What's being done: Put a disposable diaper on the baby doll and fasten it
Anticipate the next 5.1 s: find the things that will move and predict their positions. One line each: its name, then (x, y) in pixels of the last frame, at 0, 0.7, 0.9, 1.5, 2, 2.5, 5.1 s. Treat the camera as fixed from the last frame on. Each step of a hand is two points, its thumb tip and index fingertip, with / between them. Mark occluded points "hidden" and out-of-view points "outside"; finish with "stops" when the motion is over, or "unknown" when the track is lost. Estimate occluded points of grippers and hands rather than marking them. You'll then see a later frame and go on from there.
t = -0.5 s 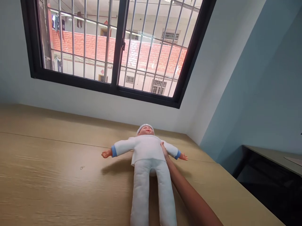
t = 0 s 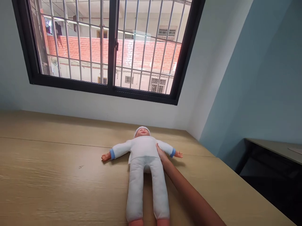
white disposable diaper: hidden (154, 205) (154, 179) (143, 185) (141, 189) (139, 191) (202, 212)

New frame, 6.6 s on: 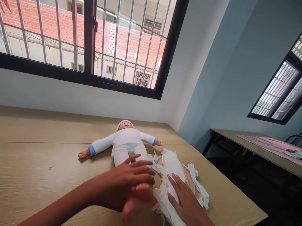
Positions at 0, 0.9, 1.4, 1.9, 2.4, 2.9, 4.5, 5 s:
baby doll in white outfit: (128, 146) (122, 138) (124, 147) (128, 148) (128, 150) (127, 149) (126, 151) (128, 147)
white disposable diaper: (176, 179) (124, 190) (126, 186) (128, 168) (128, 171) (131, 168) (133, 184) (137, 168)
left hand: (137, 207)/(155, 190) (117, 163)/(128, 137) (133, 202)/(148, 180) (139, 207)/(150, 202) (146, 218)/(152, 208) (150, 215)/(153, 207) outside (117, 211)/(118, 201)
right hand: (167, 194)/(168, 178) (111, 193)/(111, 171) (119, 173)/(123, 160) (125, 180)/(120, 167) (122, 185)/(128, 168) (135, 194)/(131, 177) (153, 187)/(141, 191) (152, 162)/(147, 163)

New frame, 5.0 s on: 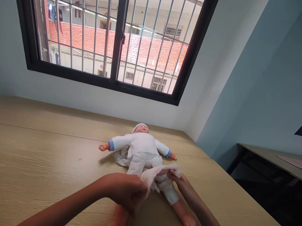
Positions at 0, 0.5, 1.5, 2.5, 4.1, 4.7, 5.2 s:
white disposable diaper: (153, 175) (158, 167) (149, 151) (149, 152) (138, 152) (137, 151) (135, 152)
left hand: (134, 216)/(135, 205) (148, 177)/(140, 177) (144, 143)/(144, 149) (136, 136)/(135, 135) (160, 164)/(162, 166) (156, 158)/(156, 162) (158, 157)/(155, 157)
right hand: (170, 171)/(164, 171) (170, 169)/(165, 169) (161, 139)/(162, 147) (165, 142)/(162, 139) (159, 162)/(163, 166) (165, 155)/(165, 152) (158, 158)/(158, 154)

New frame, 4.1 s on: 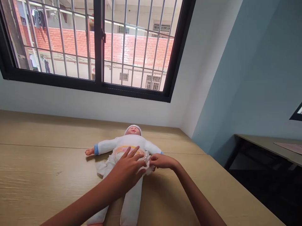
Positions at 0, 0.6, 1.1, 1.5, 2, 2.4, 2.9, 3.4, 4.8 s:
left hand: (144, 169)/(148, 171) (144, 162)/(144, 166) (145, 161)/(142, 162) (142, 162)/(142, 162) (141, 162)/(142, 162) (144, 162)/(142, 163) (149, 163)/(151, 162) (146, 161)/(151, 159) (148, 159)/(147, 162)
right hand: (148, 165)/(152, 170) (151, 158)/(153, 154) (144, 162)/(144, 158) (150, 159)/(146, 157) (149, 160)/(148, 160) (154, 157)/(150, 155) (155, 161)/(151, 156) (156, 160)/(151, 158) (152, 159)/(150, 164)

